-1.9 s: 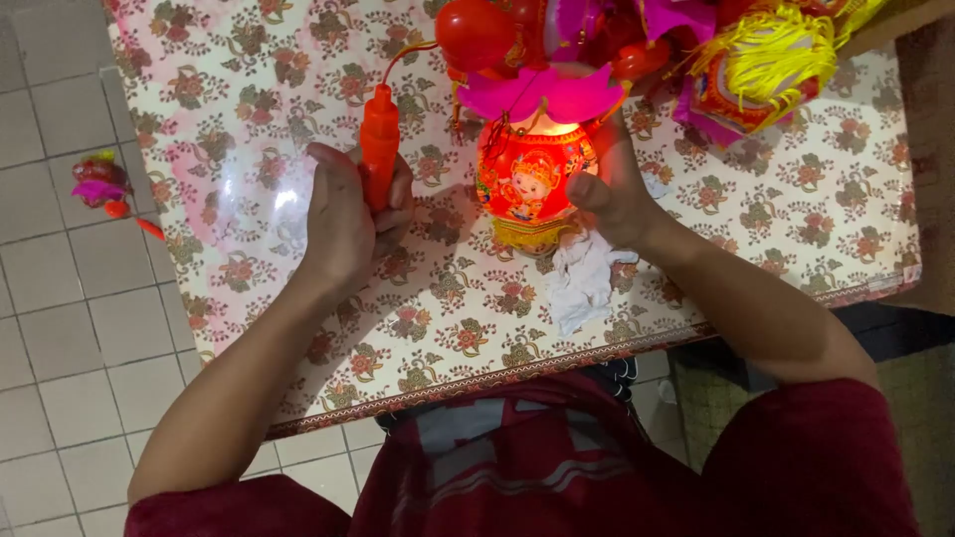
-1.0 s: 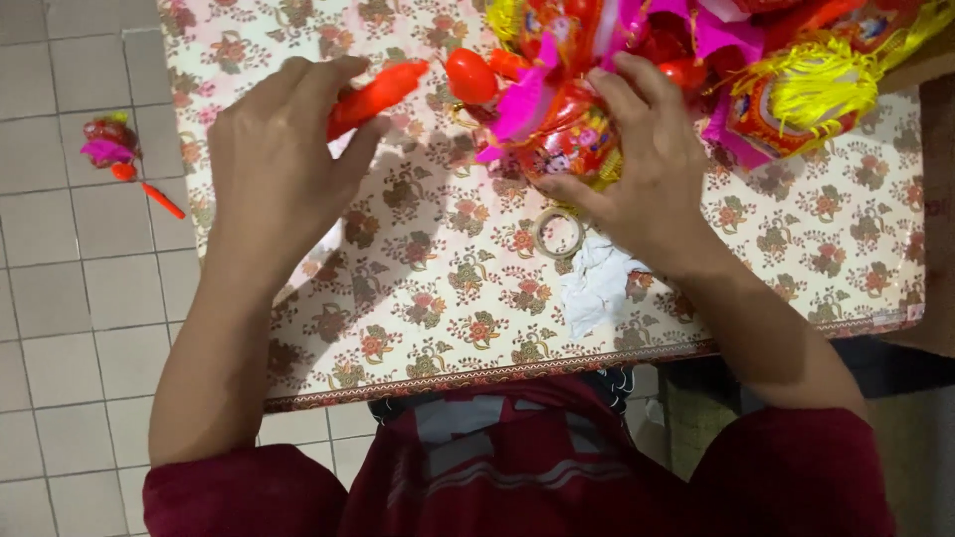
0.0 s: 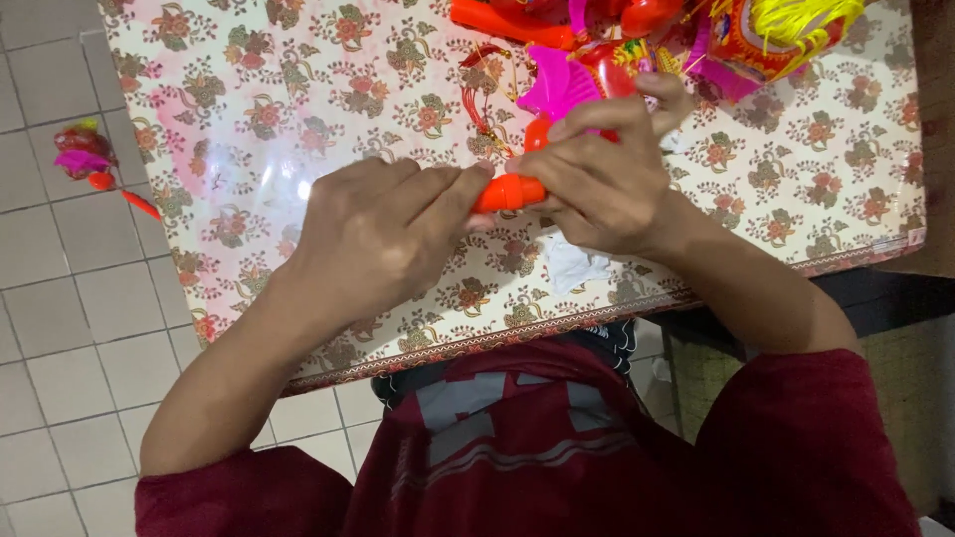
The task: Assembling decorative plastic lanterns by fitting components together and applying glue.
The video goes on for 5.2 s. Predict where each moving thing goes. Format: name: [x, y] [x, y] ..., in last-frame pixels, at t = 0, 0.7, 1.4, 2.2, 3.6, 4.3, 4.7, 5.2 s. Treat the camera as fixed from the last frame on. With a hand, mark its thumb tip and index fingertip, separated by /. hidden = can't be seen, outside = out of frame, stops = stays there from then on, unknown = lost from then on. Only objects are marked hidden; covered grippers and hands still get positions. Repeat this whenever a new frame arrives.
red tube lantern handle: [455, 198] [460, 183] [461, 184] [465, 180] [436, 171] [419, 126] [430, 138] [430, 168]
small red handle cap: [522, 191] [519, 175] [518, 186] [517, 180] [490, 92] [408, 59] stops
blue and white battery: hidden hidden hidden hidden [474, 155] [576, 127] [541, 185] hidden
left hand: [500, 211]/[481, 173] [465, 179]/[481, 149] [496, 182]/[462, 165] [481, 184]/[487, 148] [476, 183]/[484, 144] [438, 122]/[443, 112] [450, 146]/[456, 103] [509, 168]/[511, 177]
right hand: [509, 195]/[519, 163] [519, 193]/[517, 155] [512, 204]/[518, 167] [527, 159]/[521, 151] [486, 107]/[490, 59] [608, 116]/[587, 121] [549, 179]/[509, 164] [522, 204]/[502, 181]

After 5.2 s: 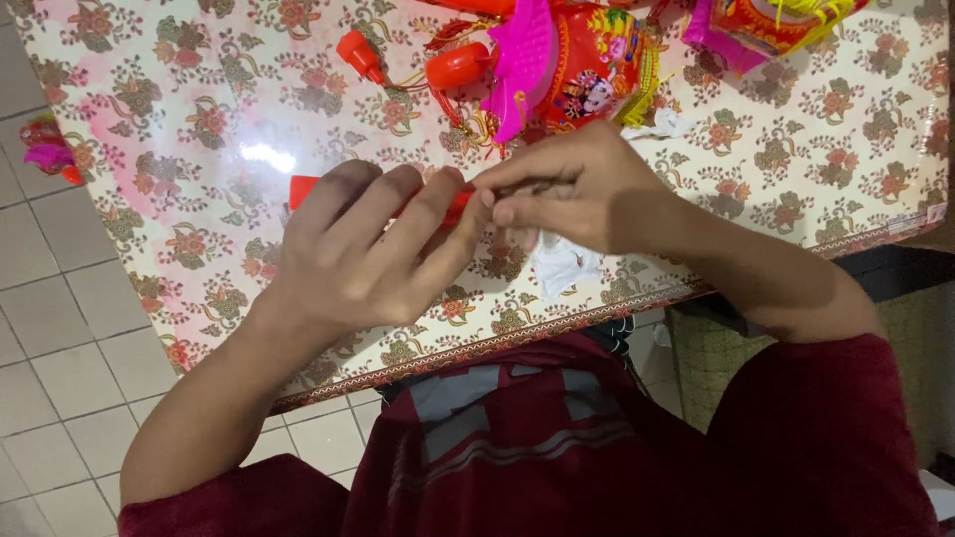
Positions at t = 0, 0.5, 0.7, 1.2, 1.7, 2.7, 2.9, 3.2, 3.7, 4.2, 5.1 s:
red tube lantern handle: [380, 200] [377, 151] [350, 174] [326, 134] [354, 112] [396, 200] [401, 214] [406, 214] [387, 192] [406, 198] [392, 200]
small red handle cap: [360, 54] [360, 54] [360, 54] [360, 54] [360, 54] [488, 174] [477, 200] [477, 201] [500, 179] [500, 182] [507, 188]
blue and white battery: hidden hidden [480, 183] [544, 193] [523, 224] stops
left hand: [473, 193]/[476, 203] [474, 168]/[459, 164] [477, 169]/[457, 186] [330, 152]/[324, 91] [399, 128]/[364, 51] [455, 256]/[404, 203] [470, 268]/[396, 221] [474, 264]/[420, 184] [411, 161]/[426, 162] [434, 209]/[432, 175] [426, 184]/[419, 195]
right hand: [498, 217]/[475, 192] [487, 220]/[474, 199] [493, 205]/[471, 173] [568, 180]/[527, 169] [524, 187]/[507, 169] [483, 175]/[493, 190] [475, 193]/[471, 208] [470, 189]/[474, 198] [501, 199]/[501, 169] [481, 181]/[484, 190] [495, 214]/[507, 182]

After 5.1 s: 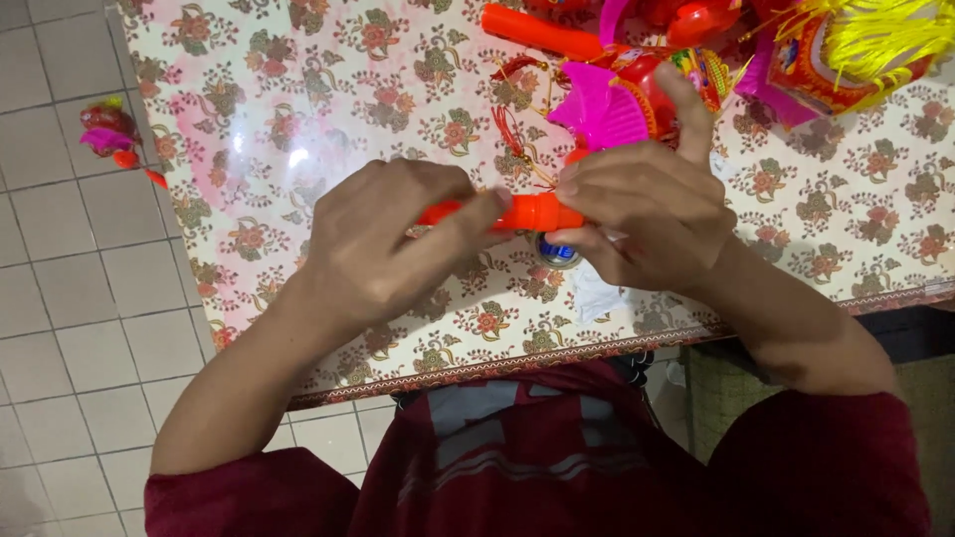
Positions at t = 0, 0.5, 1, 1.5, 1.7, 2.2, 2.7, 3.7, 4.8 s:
red lantern with pink roof and yellow fringe: [645, 92] [645, 92] [645, 92] [645, 92] [645, 92] [645, 92] [578, 116] [473, 91] [477, 172]
red tube lantern handle: [460, 213] [470, 199] [465, 194] [472, 197] [469, 211] [482, 194] [419, 124] [320, 106] [387, 172]
small red handle cap: [558, 212] [563, 204] [559, 198] [532, 205] [525, 219] [500, 185] [382, 68] [280, 29] [361, 76]
crumpled white cloth: [600, 295] [600, 295] [600, 295] [600, 295] [600, 295] [600, 295] [600, 295] [622, 256] [522, 246]
left hand: [494, 202]/[484, 211] [517, 219]/[469, 178] [487, 174]/[488, 177] [489, 171]/[479, 182] [506, 178]/[468, 204] [514, 205]/[502, 171] [457, 139]/[461, 102] [459, 182]/[424, 79] [493, 240]/[454, 142]
right hand: [553, 235]/[563, 207] [550, 229]/[566, 201] [550, 218]/[568, 196] [524, 226]/[543, 208] [527, 244]/[541, 215] [562, 247]/[550, 166] [579, 192]/[601, 44] [586, 298]/[598, 202] [547, 271]/[505, 198]

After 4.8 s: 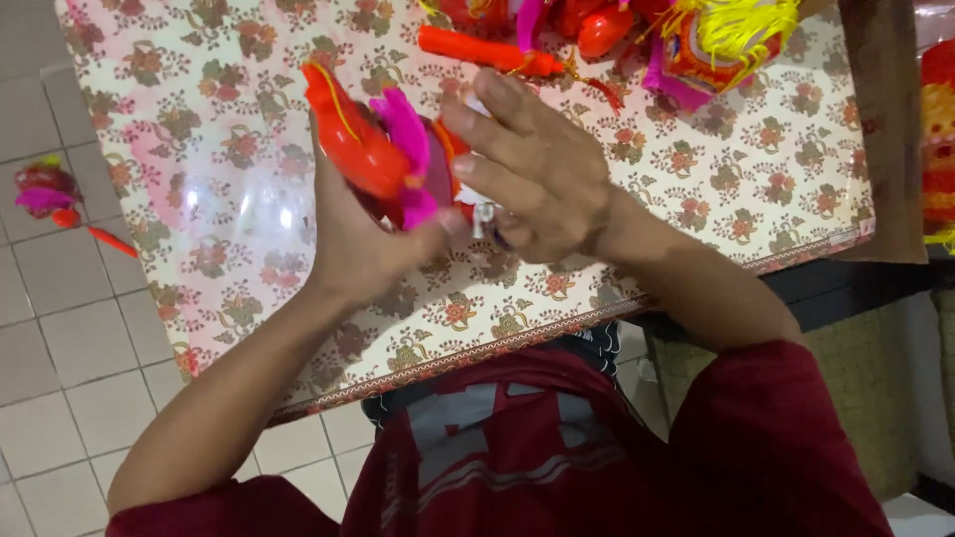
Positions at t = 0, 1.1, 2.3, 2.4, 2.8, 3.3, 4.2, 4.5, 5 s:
red lantern with pink roof and yellow fringe: [433, 161] [439, 136] [438, 95] [445, 99] [437, 90] [436, 84] [462, 131] [463, 125] [472, 162]
red tube lantern handle: [352, 152] [364, 153] [421, 211] [433, 219] [434, 221] [425, 207] [389, 228] [404, 219] [414, 225]
small red handle cap: [319, 84] [324, 90] hidden hidden hidden hidden [461, 309] [475, 294] [492, 304]
crumpled white cloth: [477, 197] [456, 190] [451, 107] [488, 102] [461, 156] [434, 179] [563, 136] [521, 163] [519, 153]
left hand: [453, 206]/[409, 123] [422, 147]/[407, 131] [367, 131]/[436, 118] [368, 133]/[446, 116] [348, 126]/[445, 133] [345, 141]/[412, 131] [467, 165]/[427, 234] [495, 252]/[456, 232] [481, 205]/[495, 250]
right hand: [503, 222]/[458, 160] [472, 168]/[443, 141] [479, 135]/[491, 151] [510, 119]/[501, 129] [494, 160]/[494, 187] [493, 169]/[487, 172] [580, 103]/[578, 87] [533, 150]/[561, 184] [542, 123]/[500, 98]

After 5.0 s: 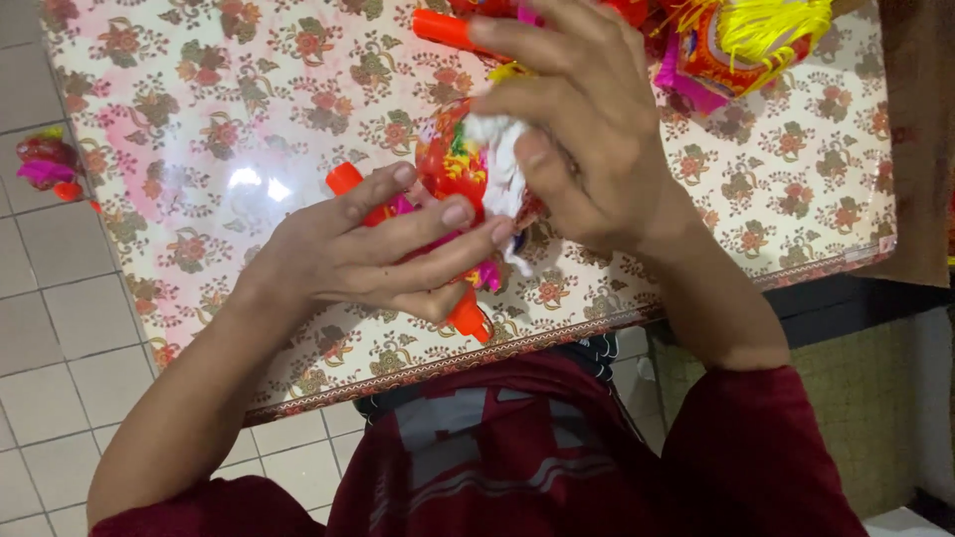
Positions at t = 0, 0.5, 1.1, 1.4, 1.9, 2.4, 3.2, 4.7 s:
red lantern with pink roof and yellow fringe: [463, 161] [453, 170] [432, 162] [382, 116] [397, 110] [419, 116] [420, 145] [492, 33]
red tube lantern handle: [391, 233] [371, 221] [371, 214] [298, 130] [328, 160] [405, 216] [442, 230] [320, 118]
small red handle cap: [472, 321] [454, 316] [365, 211] [256, 103] [310, 151] [432, 229] [480, 245] [218, 17]
crumpled white cloth: [501, 164] [487, 185] [470, 128] [434, 158] [504, 135] [459, 167] [499, 152] [563, 185]
left hand: [466, 212]/[476, 265] [468, 214]/[466, 250] [445, 180]/[397, 186] [415, 192]/[322, 65] [459, 208]/[304, 42] [441, 166]/[382, 180] [442, 165]/[422, 188] [349, 123]/[296, 33]
right hand: [524, 136]/[482, 102] [517, 155]/[458, 89] [488, 114]/[461, 40] [443, 143]/[426, 99] [520, 148]/[527, 118] [459, 157]/[471, 146] [469, 153]/[486, 140] [495, 128]/outside

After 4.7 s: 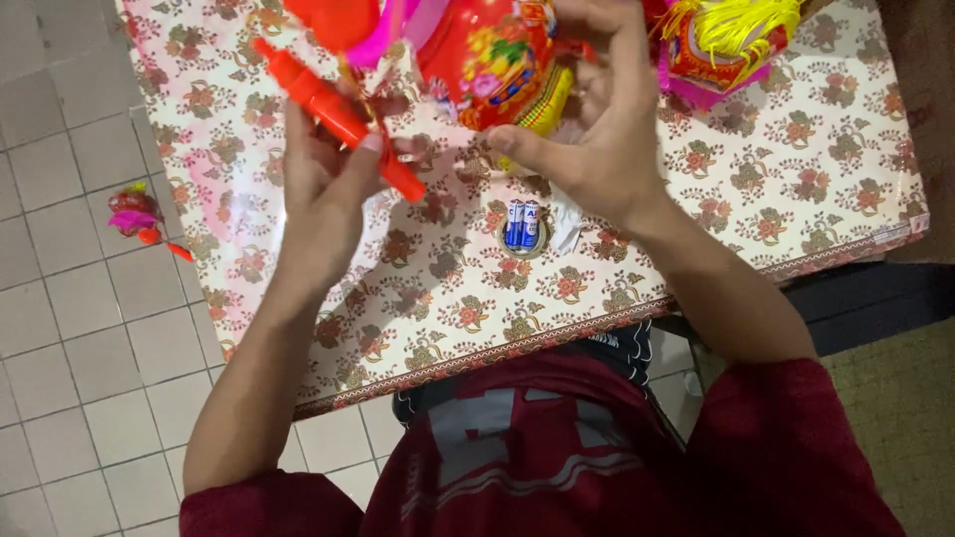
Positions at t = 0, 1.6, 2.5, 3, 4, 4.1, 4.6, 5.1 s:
red lantern with pink roof and yellow fringe: [485, 52] hidden outside outside hidden hidden hidden hidden
red tube lantern handle: [355, 134] hidden outside hidden hidden hidden hidden hidden
red lantern with pink roof and yellow fringe: [724, 42] [724, 42] [724, 42] [724, 42] [745, 18] [734, 25] outside outside

